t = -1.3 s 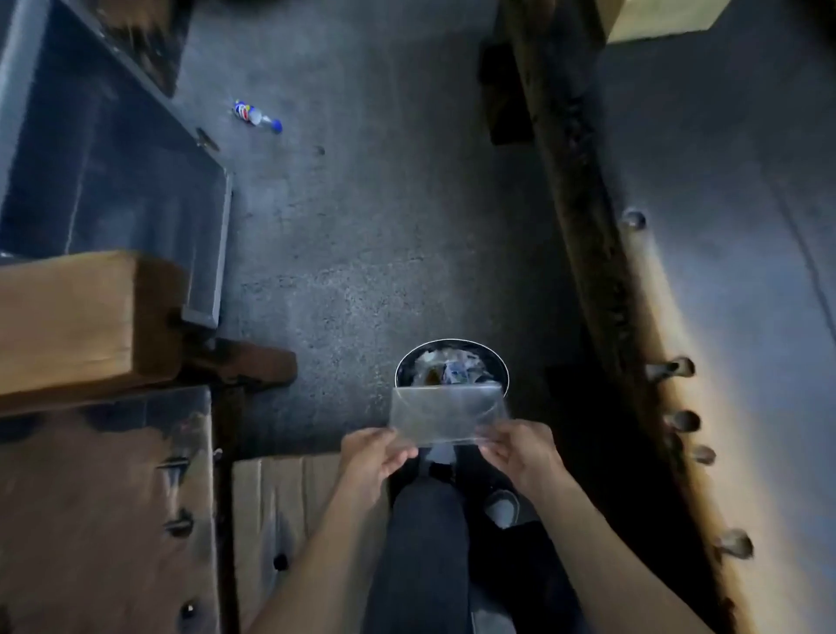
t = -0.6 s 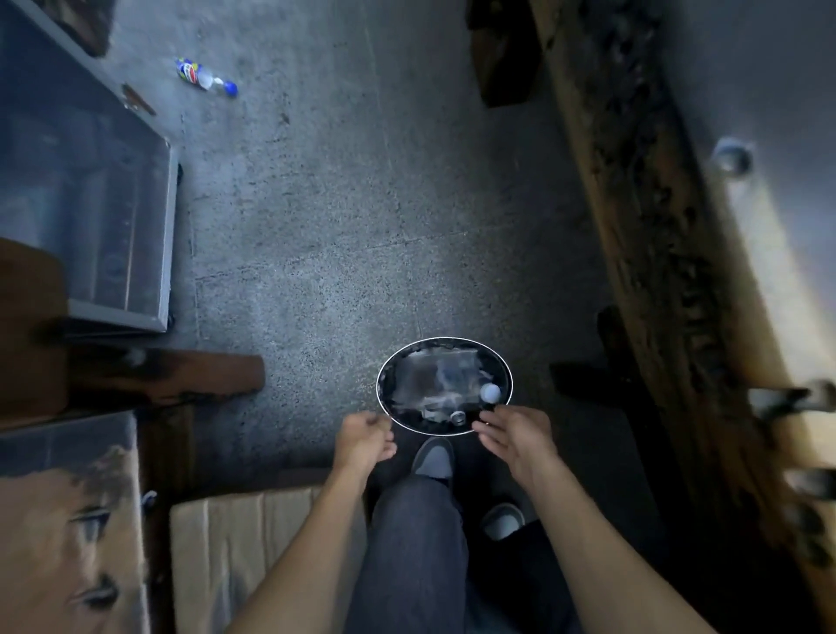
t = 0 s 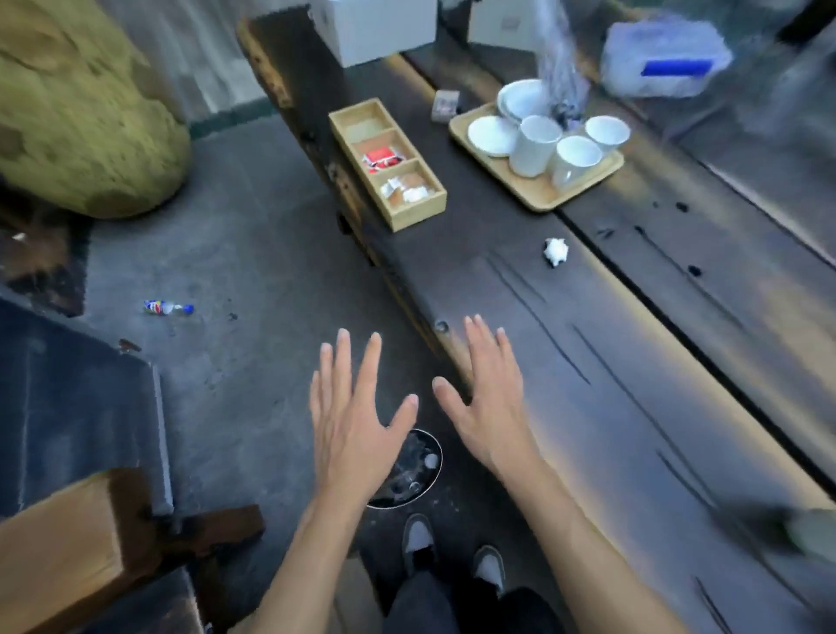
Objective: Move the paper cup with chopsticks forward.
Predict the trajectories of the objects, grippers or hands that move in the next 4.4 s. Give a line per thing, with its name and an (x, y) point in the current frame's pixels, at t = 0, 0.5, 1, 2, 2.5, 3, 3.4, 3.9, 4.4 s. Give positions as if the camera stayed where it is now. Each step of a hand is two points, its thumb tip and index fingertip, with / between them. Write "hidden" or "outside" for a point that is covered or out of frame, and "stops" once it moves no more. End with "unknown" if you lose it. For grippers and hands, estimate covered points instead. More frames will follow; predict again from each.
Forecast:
paper cup with black sticks: (815, 533) (815, 533) (815, 533) outside outside outside outside outside outside
left hand: (412, 397)/(373, 334) outside outside outside outside outside outside outside outside
right hand: (439, 376)/(469, 319) outside outside outside outside outside outside outside outside

